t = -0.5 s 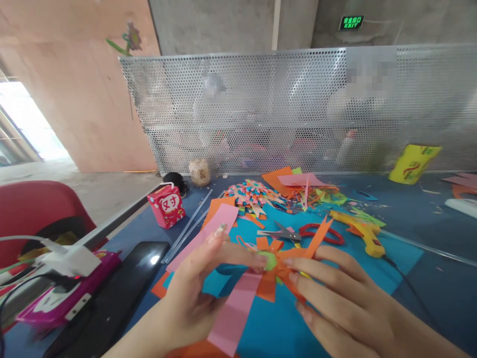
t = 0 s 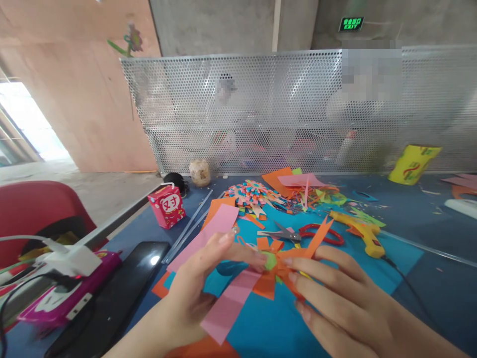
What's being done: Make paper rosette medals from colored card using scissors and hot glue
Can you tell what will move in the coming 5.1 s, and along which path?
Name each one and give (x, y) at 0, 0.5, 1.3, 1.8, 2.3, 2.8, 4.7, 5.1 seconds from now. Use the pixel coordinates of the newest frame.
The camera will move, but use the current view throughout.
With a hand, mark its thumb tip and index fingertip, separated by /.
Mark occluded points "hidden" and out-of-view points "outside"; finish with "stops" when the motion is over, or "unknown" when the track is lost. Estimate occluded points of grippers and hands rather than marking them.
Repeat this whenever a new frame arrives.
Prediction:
orange paper rosette with green and blue center and pink strip: (268, 262) (268, 258) (258, 262) (255, 263) (256, 263) (265, 244) (241, 232) (241, 233)
yellow hot glue gun: (361, 231) (361, 231) (361, 231) (361, 231) (361, 231) (361, 231) hidden (333, 201)
right hand: (306, 298)/(301, 319) (307, 297)/(303, 316) (285, 251)/(287, 243) (276, 250)/(284, 238) (278, 247)/(276, 235) (296, 282)/(288, 284) unknown

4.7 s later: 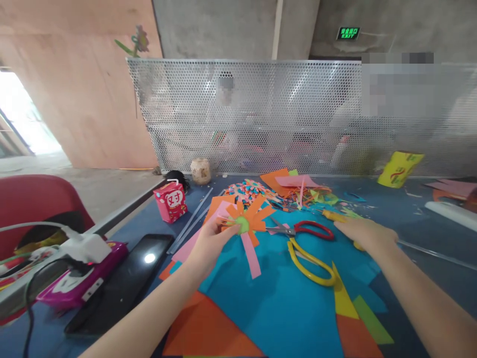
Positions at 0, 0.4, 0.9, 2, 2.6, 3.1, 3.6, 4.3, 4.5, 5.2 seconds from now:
orange paper rosette with green and blue center and pink strip: (242, 225) (242, 225) (241, 226) (240, 225) (239, 225) (238, 222) (240, 224) (244, 228) (250, 237) (269, 233)
yellow hot glue gun: hidden (324, 197) (281, 225) (283, 224) (282, 227) (287, 223) (337, 208) (346, 229) stops
left hand: (244, 223)/(240, 222) (240, 221)/(240, 227) (238, 223)/(241, 229) (237, 223)/(238, 228) (235, 222)/(237, 226) (235, 222)/(235, 225) (236, 221)/(233, 224) (241, 225)/(238, 226) (245, 231)/(245, 231) (220, 203)/(237, 232)

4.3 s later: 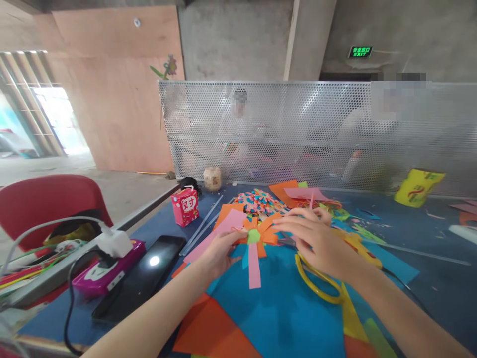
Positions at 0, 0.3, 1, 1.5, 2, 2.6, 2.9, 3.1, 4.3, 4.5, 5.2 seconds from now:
orange paper rosette with green and blue center and pink strip: (254, 236) (259, 244) (278, 241) (271, 250) (278, 249) (280, 249) (279, 247) (279, 247) (279, 244) (279, 243) (283, 245)
left hand: (251, 232)/(248, 233) (255, 238)/(255, 239) (233, 210)/(247, 238) (263, 262)/(267, 227) (270, 271)/(269, 225) (262, 270)/(276, 237) (262, 268)/(279, 238) (263, 264)/(281, 236) (259, 260)/(267, 235) (257, 259)/(264, 233) (257, 268)/(264, 230)
right hand: (297, 234)/(273, 230) (285, 243)/(269, 243) (296, 235)/(290, 234) (290, 243)/(282, 240) (300, 242)/(286, 237) (313, 255)/(294, 244) (312, 252)/(293, 241) (311, 251)/(292, 238) (320, 253)/(297, 243) (316, 254)/(295, 247) (324, 250)/(302, 237)

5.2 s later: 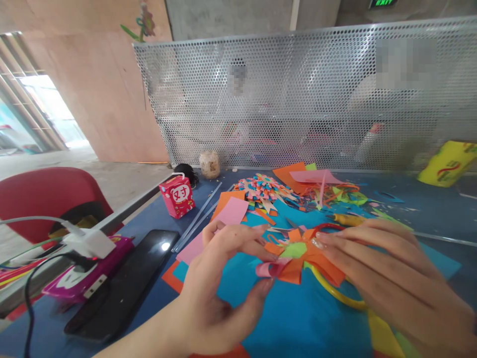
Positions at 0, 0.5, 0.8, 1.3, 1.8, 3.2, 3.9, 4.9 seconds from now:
orange paper rosette with green and blue center and pink strip: (294, 252) (287, 244) (286, 257) (281, 265) (282, 264) (284, 232) (287, 232) (286, 235)
left hand: (258, 281)/(267, 234) (267, 248)/(256, 210) (255, 226)/(254, 213) (257, 227)/(253, 214) (256, 224)/(254, 214) (264, 254)/(258, 215) (267, 251)/(260, 218) (241, 219)/(245, 207)
right hand: (356, 256)/(324, 242) (322, 238)/(305, 231) (308, 237)/(299, 233) (302, 246)/(292, 245) (301, 245)/(292, 249) (344, 291)/(305, 277) (342, 295)/(307, 273) (313, 230)/(308, 223)

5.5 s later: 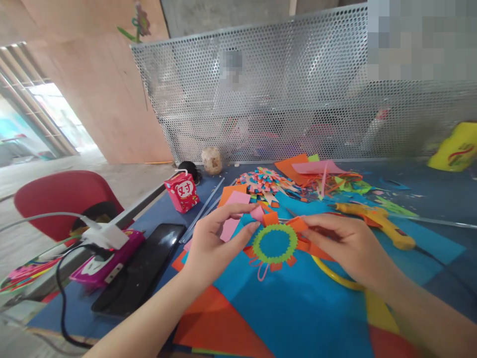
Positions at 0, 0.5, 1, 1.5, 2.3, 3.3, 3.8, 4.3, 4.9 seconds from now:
orange paper rosette with green and blue center and pink strip: (275, 244) (276, 240) (277, 234) (281, 234) (286, 237) (285, 242) (273, 233) (285, 236) (287, 241)
left hand: (255, 226)/(254, 208) (255, 224)/(256, 216) (259, 227)/(258, 220) (259, 243)/(267, 234) (260, 250)/(279, 241) (268, 245)/(284, 223) (248, 236)/(230, 207) (271, 249)/(284, 235) (266, 251)/(289, 242)
right hand: (303, 229)/(294, 224) (308, 229)/(294, 228) (313, 228)/(295, 225) (326, 228)/(302, 226) (341, 251)/(314, 234) (306, 240)/(288, 233) (304, 238)/(289, 229) (308, 241)/(290, 232) (304, 243)/(287, 234)

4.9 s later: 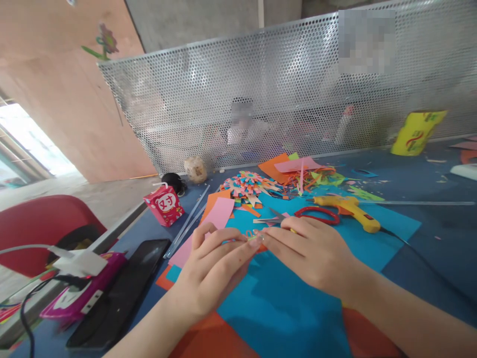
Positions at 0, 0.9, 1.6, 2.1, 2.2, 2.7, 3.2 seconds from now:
orange paper rosette with green and blue center and pink strip: (259, 243) (257, 241) (257, 239) (257, 239) (257, 239) (257, 240) (254, 234)
left hand: (242, 255)/(257, 244) (245, 259)/(260, 251) (243, 247)/(252, 238) (244, 247)/(256, 231) (244, 248)/(256, 230) (242, 247)/(260, 232) (239, 247)/(243, 220)

